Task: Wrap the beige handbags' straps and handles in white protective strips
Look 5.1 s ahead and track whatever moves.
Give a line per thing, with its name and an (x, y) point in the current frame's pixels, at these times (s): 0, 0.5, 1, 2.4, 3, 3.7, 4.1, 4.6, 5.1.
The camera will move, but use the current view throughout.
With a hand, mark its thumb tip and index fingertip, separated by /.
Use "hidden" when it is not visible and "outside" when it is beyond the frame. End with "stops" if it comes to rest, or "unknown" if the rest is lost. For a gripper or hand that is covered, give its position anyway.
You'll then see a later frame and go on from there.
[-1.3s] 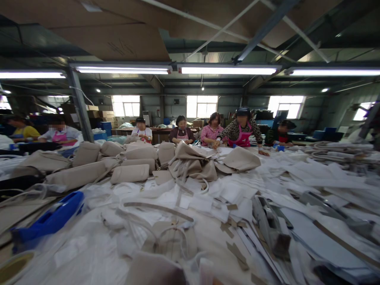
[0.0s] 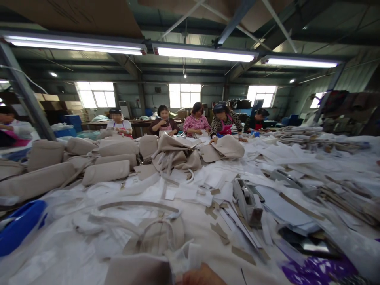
white protective strip: hidden hidden (183, 268) (188, 283) (180, 277) (181, 266) (184, 271) (186, 277) outside

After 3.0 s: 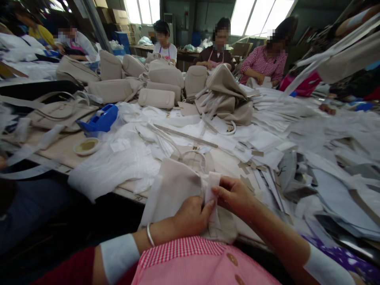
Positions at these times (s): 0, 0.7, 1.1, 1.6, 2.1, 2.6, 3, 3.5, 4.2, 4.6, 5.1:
white protective strip: (212, 192) (212, 187) (215, 190) (215, 194) (209, 208) (199, 192) (203, 195) (208, 197) (205, 203) (204, 204) (200, 196)
left hand: (214, 201)/(209, 213) (214, 205)/(209, 202) (213, 200)/(205, 215) (214, 200)/(204, 215) (211, 203)/(208, 211) (212, 201)/(210, 204) (208, 202)/(211, 205) (210, 199)/(208, 212) (210, 202)/(210, 207) (208, 198)/(211, 207) (206, 199)/(207, 208)
right hand: (212, 190)/(211, 189) (208, 188)/(212, 177) (209, 187)/(211, 178) (237, 215)/(226, 203) (207, 198)/(205, 201) (201, 194)/(205, 199) (202, 202)/(204, 204) (229, 177)/(230, 172) (203, 197)/(208, 201) (202, 198)/(204, 200) (204, 203)/(208, 205)

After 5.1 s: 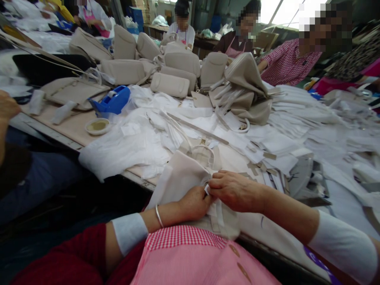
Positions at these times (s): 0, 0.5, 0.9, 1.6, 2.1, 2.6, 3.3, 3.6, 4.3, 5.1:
beige handbag: (191, 191) (192, 190) (193, 189) (193, 190) (198, 191) (199, 192) (203, 182) (201, 181) (200, 190) (193, 192)
white protective strip: (208, 190) (212, 198) (212, 199) (211, 195) (219, 195) (220, 194) (218, 192) (217, 193) (219, 194) (213, 194)
right hand: (213, 198)/(217, 200) (213, 192)/(214, 195) (214, 193)/(212, 195) (219, 205)/(212, 198) (230, 201)/(224, 193) (221, 190)/(219, 193) (347, 188)/(340, 187) (339, 182)/(336, 182) (301, 196)/(300, 203) (213, 191)/(219, 201)

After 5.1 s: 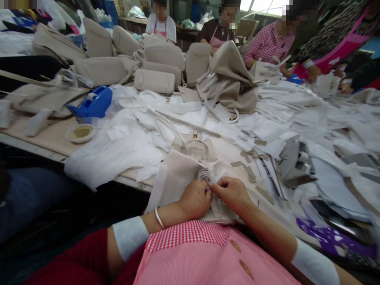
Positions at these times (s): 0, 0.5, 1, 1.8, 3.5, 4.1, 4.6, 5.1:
beige handbag: (190, 188) (190, 186) (194, 184) (198, 183) (203, 169) (237, 214) (219, 200) (230, 195)
white protective strip: (210, 187) (211, 186) (216, 187) (221, 183) hidden (285, 207) stops
translucent white handle sleeve: hidden hidden hidden hidden (220, 137) (256, 151) (216, 114) (203, 117)
left hand: (210, 188)/(208, 194) (211, 188)/(208, 195) (218, 188)/(218, 195) (220, 186)/(218, 192) (226, 129)/(212, 127) (246, 186)/(233, 195) (228, 113)/(233, 119) (215, 78)/(218, 89)
right hand: (210, 184)/(216, 193) (215, 189)/(217, 194) (219, 190)/(217, 193) (225, 179)/(220, 181) (240, 178)/(224, 161) (285, 135)/(270, 144) (209, 189)/(195, 190) (192, 215)/(191, 228)

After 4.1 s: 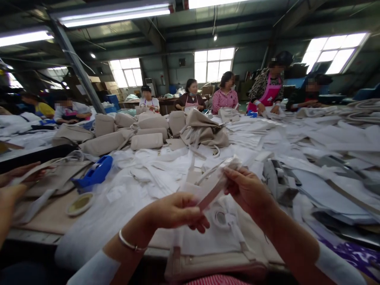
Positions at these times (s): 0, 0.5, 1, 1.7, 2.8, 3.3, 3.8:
beige handbag: (211, 237) (201, 232) (205, 223) (202, 229) hidden hidden (205, 213)
translucent white handle sleeve: (213, 184) (185, 166) (176, 170) (190, 187) hidden hidden (187, 178)
left hand: (206, 210)/(210, 223) (192, 163)/(197, 165) (176, 150)/(181, 153) (194, 177)/(195, 181) unknown
right hand: (223, 170)/(223, 176) (190, 223)/(185, 229) (183, 253)/(188, 274) (193, 243)/(197, 259) unknown

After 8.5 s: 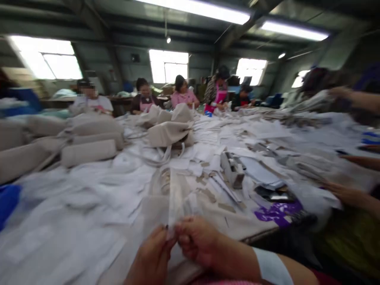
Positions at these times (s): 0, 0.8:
beige handbag: (172, 222) (165, 229)
translucent white handle sleeve: (175, 198) (161, 199)
left hand: (175, 240)/(177, 252) (169, 230)/(172, 240)
right hand: (173, 231)/(178, 234) (173, 237)/(174, 246)

